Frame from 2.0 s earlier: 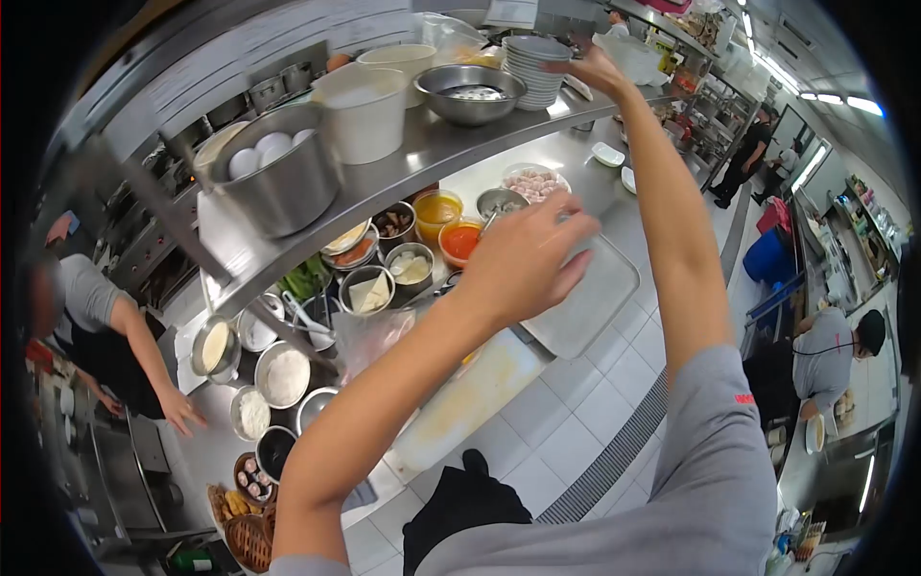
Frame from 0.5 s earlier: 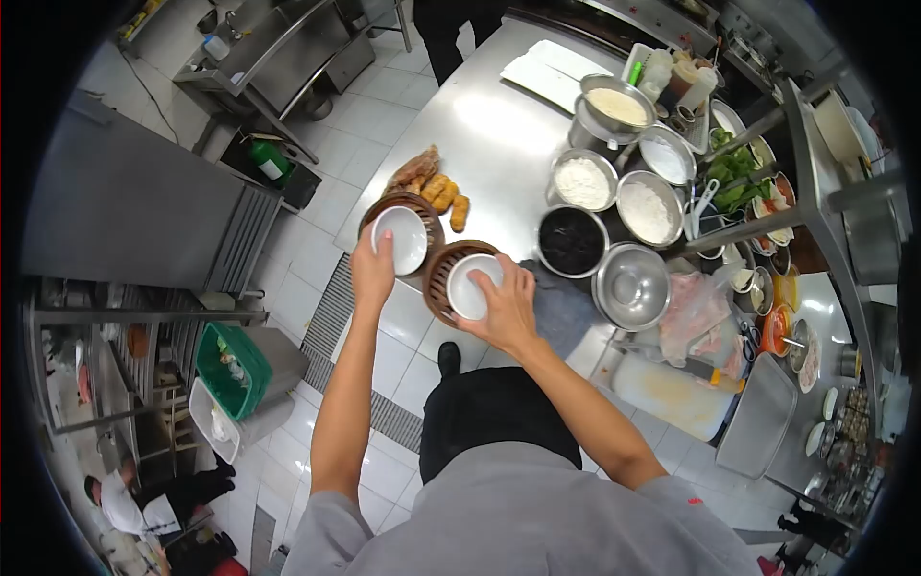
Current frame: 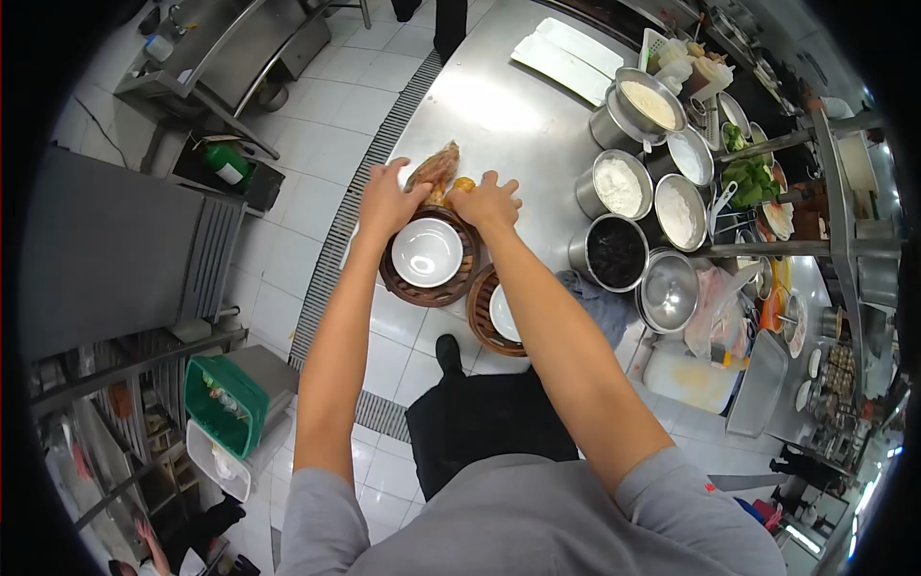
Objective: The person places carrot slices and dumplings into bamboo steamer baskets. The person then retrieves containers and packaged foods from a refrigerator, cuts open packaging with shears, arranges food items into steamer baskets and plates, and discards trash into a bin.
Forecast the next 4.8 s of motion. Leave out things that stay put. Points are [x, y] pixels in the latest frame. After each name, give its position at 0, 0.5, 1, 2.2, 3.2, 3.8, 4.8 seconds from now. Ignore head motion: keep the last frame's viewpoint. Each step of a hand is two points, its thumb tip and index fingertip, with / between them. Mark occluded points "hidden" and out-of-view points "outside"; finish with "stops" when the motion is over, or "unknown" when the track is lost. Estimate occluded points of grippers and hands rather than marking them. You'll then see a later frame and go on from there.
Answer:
yellow dim sum rolls: [459, 189] [484, 179] [421, 248] stops
clear plastic food bag: [433, 168] [412, 149] [372, 197] [539, 302] [541, 322] [543, 306] [526, 315]
braised chicken feet: [433, 168] [412, 149] [372, 197] [539, 302] [538, 328] [543, 306] [520, 323]
black-handled kitchen shears: hidden hidden hidden [742, 315] [554, 320] [742, 310] hidden
left hand: [422, 187]/[406, 166] [400, 146]/[411, 145] [349, 197]/[368, 196] [533, 291]/[523, 301] [546, 308]/[537, 300] [489, 290]/[485, 277] [493, 302]/[490, 296]
right hand: [451, 192]/[489, 180] [469, 194]/[480, 174] [431, 267]/[439, 222] [767, 327]/[766, 316] [579, 374]/[600, 330] [744, 318]/[754, 314] [555, 321]/[551, 322]

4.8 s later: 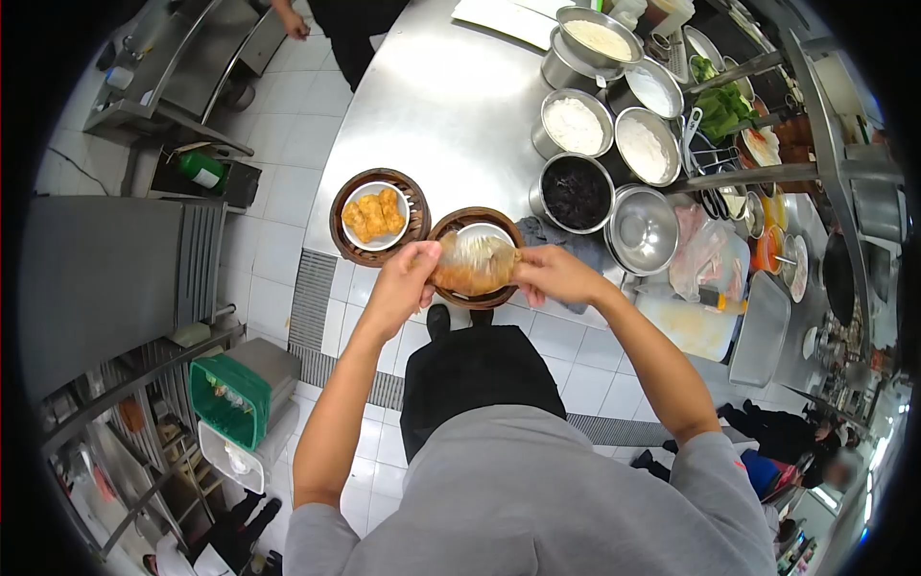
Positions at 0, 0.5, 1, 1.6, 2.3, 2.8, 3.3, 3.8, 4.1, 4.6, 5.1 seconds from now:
clear plastic food bag: [473, 265] [486, 252] [490, 256] [441, 223] [550, 382] [519, 417] [488, 439] [368, 467] [309, 454] [267, 436] [250, 375]
braised chicken feet: [473, 275] [484, 258] stops
left hand: [441, 256]/[443, 251] [445, 250]/[442, 255] [493, 257]/[486, 229] [426, 220]/[436, 200] [517, 382]/[515, 364] [486, 418]/[482, 403] [454, 439]/[451, 424] [352, 466]/[351, 453] [298, 454]/[299, 442] [262, 438]/[262, 426] [250, 378]/[253, 363]
right hand: [512, 269]/[509, 271] [503, 251]/[528, 285] [488, 234]/[496, 236] [779, 298]/[777, 293] [755, 124]/[760, 124] [767, 144]/[766, 141] [759, 140]/[758, 136] [783, 189]/[778, 183] [641, 240]/[629, 226] [486, 276]/[478, 268] [477, 208]/[475, 195]

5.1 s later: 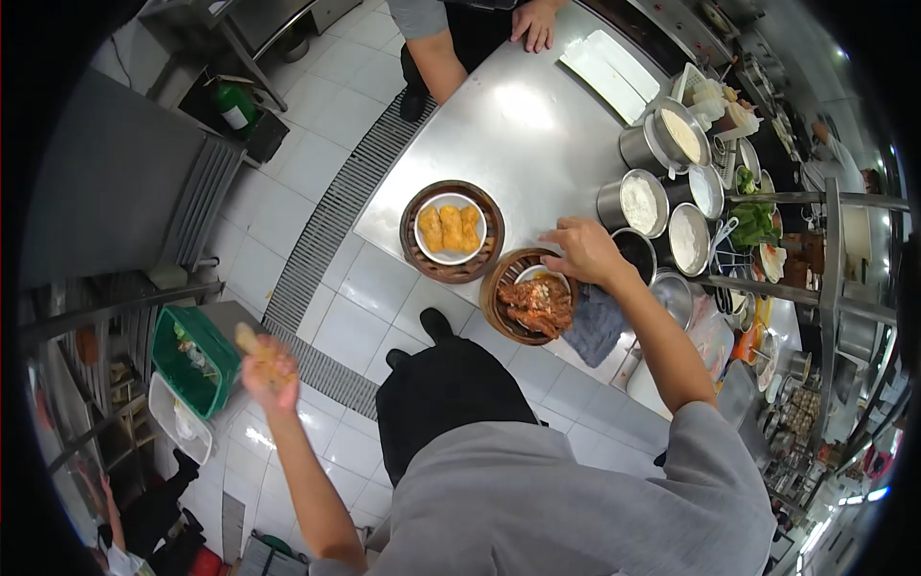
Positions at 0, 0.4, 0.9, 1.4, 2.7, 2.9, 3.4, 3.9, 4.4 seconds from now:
bamboo steamer with dumplings: hidden hidden hidden [451, 222] [487, 185] [487, 185] [487, 185] [487, 185] hidden
yellow dim sum rolls: [450, 229] [450, 229] [450, 229] [480, 205] [504, 167] [504, 167] [504, 167] [504, 167] hidden
clear plastic food bag: [260, 354] [384, 292] [400, 285] [344, 290] [190, 357] [190, 357] hidden hidden hidden
braised chicken feet: [535, 304] [552, 255] [569, 135] [565, 128] [565, 128] [565, 128] [565, 128] [565, 128] hidden
dark bamboo steamer basket: [452, 230] [452, 230] [452, 230] [481, 209] [502, 175] [502, 175] [502, 175] [502, 175] hidden
light bamboo steamer basket: [530, 295] [547, 249] [562, 138] [555, 132] [555, 132] [555, 132] [555, 132] [555, 132] hidden
small white dish: [450, 229] [450, 229] [450, 229] [481, 206] [507, 170] [507, 170] [507, 170] [507, 170] hidden
small white dish: [538, 287] [548, 239] [575, 135] [570, 125] hidden hidden hidden hidden hidden
left hand: [256, 357]/[263, 341] [374, 294]/[391, 258] [393, 284]/[405, 249] [331, 300]/[341, 280] [163, 371]/[172, 373] [153, 355]/[163, 354] [138, 314]/[152, 309] [125, 143]/[138, 134] [167, 9]/[177, 3]
right hand: [552, 254]/[551, 241] [551, 211]/[549, 204] [588, 107]/[588, 104] [524, 211]/[524, 220] [543, 242]/[556, 257] [495, 233]/[503, 234] [249, 157]/[253, 155] [177, 40]/[182, 40] unknown

